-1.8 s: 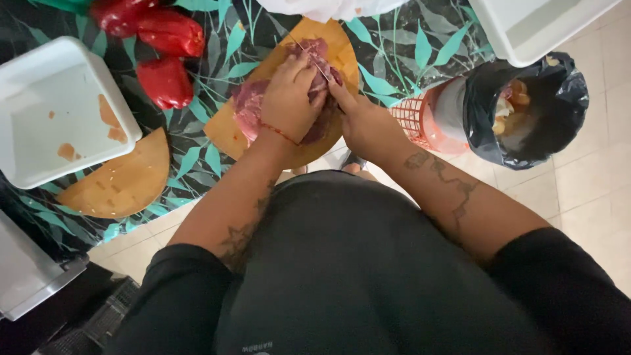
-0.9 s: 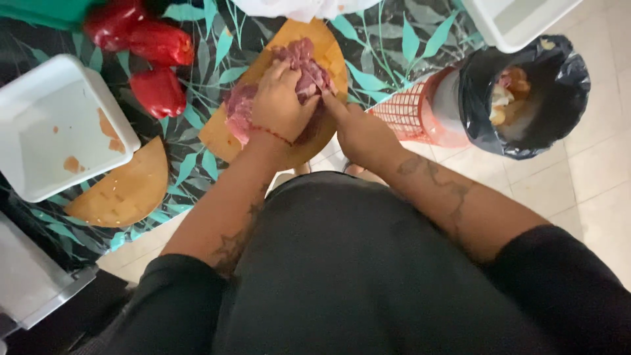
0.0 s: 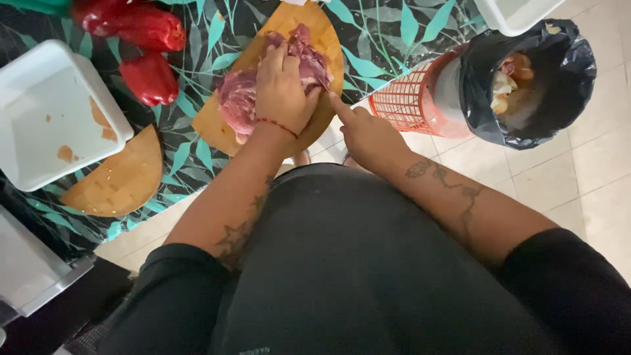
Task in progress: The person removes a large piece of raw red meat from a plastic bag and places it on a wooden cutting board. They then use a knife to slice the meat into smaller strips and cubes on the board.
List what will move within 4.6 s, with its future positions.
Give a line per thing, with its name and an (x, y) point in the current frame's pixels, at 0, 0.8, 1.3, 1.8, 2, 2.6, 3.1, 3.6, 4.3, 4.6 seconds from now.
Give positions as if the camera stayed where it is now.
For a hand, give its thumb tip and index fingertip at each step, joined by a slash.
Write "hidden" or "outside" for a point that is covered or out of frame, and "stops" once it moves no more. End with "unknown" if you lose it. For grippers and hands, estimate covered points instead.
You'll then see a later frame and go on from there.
black-handled kitchen knife: (327, 90) (330, 93) (333, 100) (329, 95) (340, 108) (379, 126) (313, 93) (304, 87) (301, 85) (292, 71)
left hand: (317, 87)/(295, 58) (312, 86)/(309, 86) (316, 86)/(309, 86) (315, 84)/(306, 81) (314, 85)/(304, 82) (304, 87)/(298, 80) (305, 96)/(280, 63) (304, 93)/(278, 60) (302, 89)/(279, 70) (296, 86)/(278, 66)
right hand: (344, 128)/(331, 96) (344, 128)/(334, 94) (345, 143)/(337, 105) (345, 130)/(332, 97) (355, 149)/(346, 113) (394, 166)/(382, 121) (336, 138)/(319, 98) (327, 129)/(310, 89) (322, 124)/(306, 86) (307, 108)/(298, 76)

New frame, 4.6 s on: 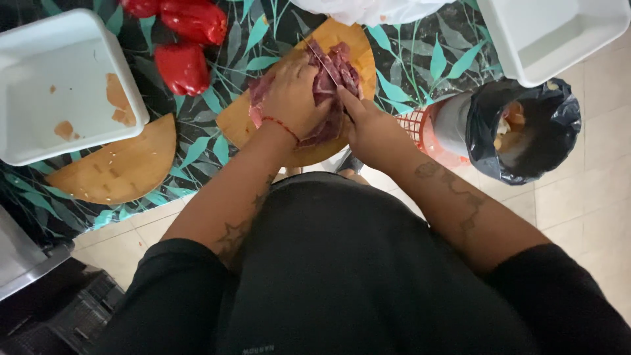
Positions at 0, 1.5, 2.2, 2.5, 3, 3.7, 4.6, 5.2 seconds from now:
black-handled kitchen knife: (336, 84) (342, 96) (347, 105) (348, 104) (362, 128) (364, 129) (364, 116) (344, 113)
left hand: (330, 98)/(316, 77) (339, 99)/(325, 68) (334, 90)/(317, 90) (330, 89)/(314, 88) (330, 90)/(315, 86) (342, 114)/(320, 84) (344, 115)/(308, 68) (335, 111)/(308, 71)
right hand: (345, 121)/(340, 90) (357, 135)/(345, 100) (361, 147)/(349, 107) (368, 144)/(350, 110) (369, 176)/(365, 133) (377, 171)/(368, 135) (379, 161)/(371, 120) (357, 155)/(349, 117)

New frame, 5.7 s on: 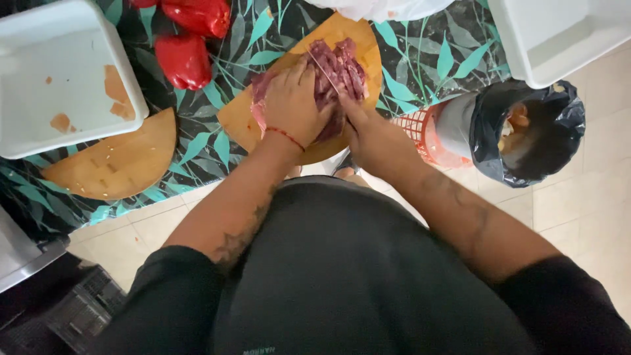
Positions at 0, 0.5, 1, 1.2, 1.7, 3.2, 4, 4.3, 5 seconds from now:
black-handled kitchen knife: (338, 93) (331, 85) (334, 93) (339, 98) (340, 100) (343, 105) (347, 109) (348, 110) (355, 120)
left hand: (334, 100)/(312, 69) (331, 94)/(312, 68) (329, 96)/(314, 75) (330, 97)/(311, 69) (332, 96)/(317, 71) (327, 85)/(312, 86) (340, 112)/(321, 81) (339, 111)/(322, 81) (343, 107)/(337, 112)
right hand: (345, 123)/(343, 95) (348, 123)/(335, 88) (349, 129)/(337, 93) (354, 133)/(343, 102) (356, 139)/(344, 102) (360, 148)/(347, 110) (365, 148)/(351, 111) (363, 150)/(352, 112) (368, 161)/(359, 124)

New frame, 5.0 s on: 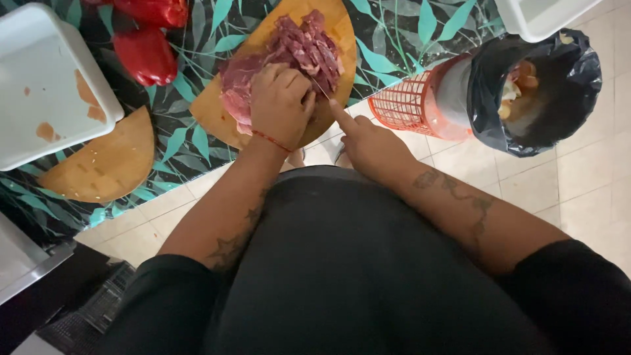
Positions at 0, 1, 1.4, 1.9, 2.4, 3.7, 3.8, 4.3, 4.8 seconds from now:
black-handled kitchen knife: (328, 99) (350, 127) (393, 147) (334, 112) (302, 110) (299, 98) (287, 82) (286, 80) (297, 89)
left hand: (311, 85)/(305, 92) (312, 90)/(317, 76) (309, 107)/(308, 90) (311, 117)/(280, 68) (297, 112)/(265, 57) (288, 85)/(275, 68) (285, 87)/(274, 76) (283, 82)/(275, 66) (286, 79)/(272, 89)
right hand: (347, 141)/(333, 103) (368, 167)/(355, 128) (413, 181)/(398, 141) (352, 162)/(336, 117) (316, 154)/(306, 112) (321, 146)/(302, 97) (303, 123)/(291, 83) (309, 128)/(294, 85) (323, 134)/(304, 92)

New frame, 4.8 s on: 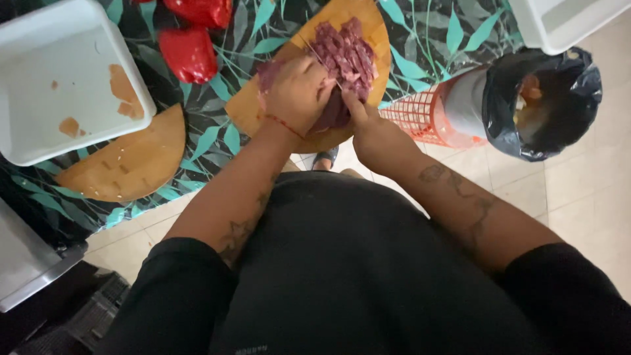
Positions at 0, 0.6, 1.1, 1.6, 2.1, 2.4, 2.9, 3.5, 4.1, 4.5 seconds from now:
black-handled kitchen knife: (341, 89) (351, 105) (351, 97) (353, 104) (374, 130) (403, 157) (363, 109) (337, 104) stops
left hand: (331, 79)/(316, 88) (326, 79)/(310, 85) (346, 115)/(341, 93) (345, 106)/(339, 103) (346, 102)/(333, 102) (346, 103)/(340, 106) (329, 100)/(306, 54) (331, 103)/(307, 54) (324, 88)/(309, 59) (323, 79)/(308, 68)
right hand: (364, 132)/(347, 92) (372, 150)/(356, 110) (367, 134)/(356, 101) (375, 147)/(358, 108) (392, 168)/(377, 130) (423, 191)/(406, 161) (376, 159)/(366, 111) (351, 155)/(344, 110) (354, 156)/(347, 113) (351, 152)/(344, 113)

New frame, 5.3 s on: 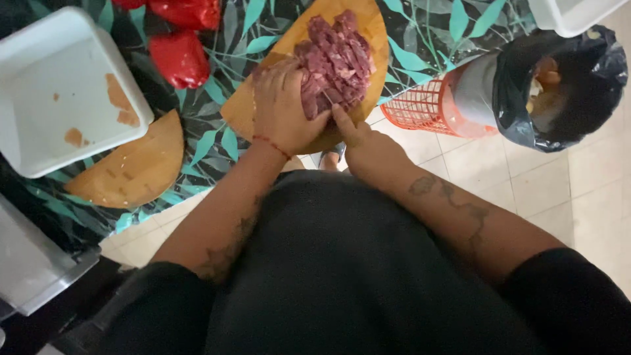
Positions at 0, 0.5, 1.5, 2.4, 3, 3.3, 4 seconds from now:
black-handled kitchen knife: (332, 105) (348, 124) (365, 143) (334, 124) (317, 111) (314, 106) (311, 102)
piece of raw red meat: (306, 79) (307, 80) (312, 79) (301, 88) (302, 85) (296, 90) (301, 87)
left hand: (333, 108)/(306, 73) (327, 100)/(301, 65) (337, 112)/(302, 74) (316, 121)/(288, 69) (310, 116)/(289, 73) (310, 108)/(284, 67) (307, 105)/(297, 85)
right hand: (352, 149)/(336, 106) (369, 166)/(353, 127) (382, 183)/(370, 148) (345, 173)/(343, 129) (333, 155)/(326, 115) (327, 151)/(321, 110) (324, 147)/(317, 117)

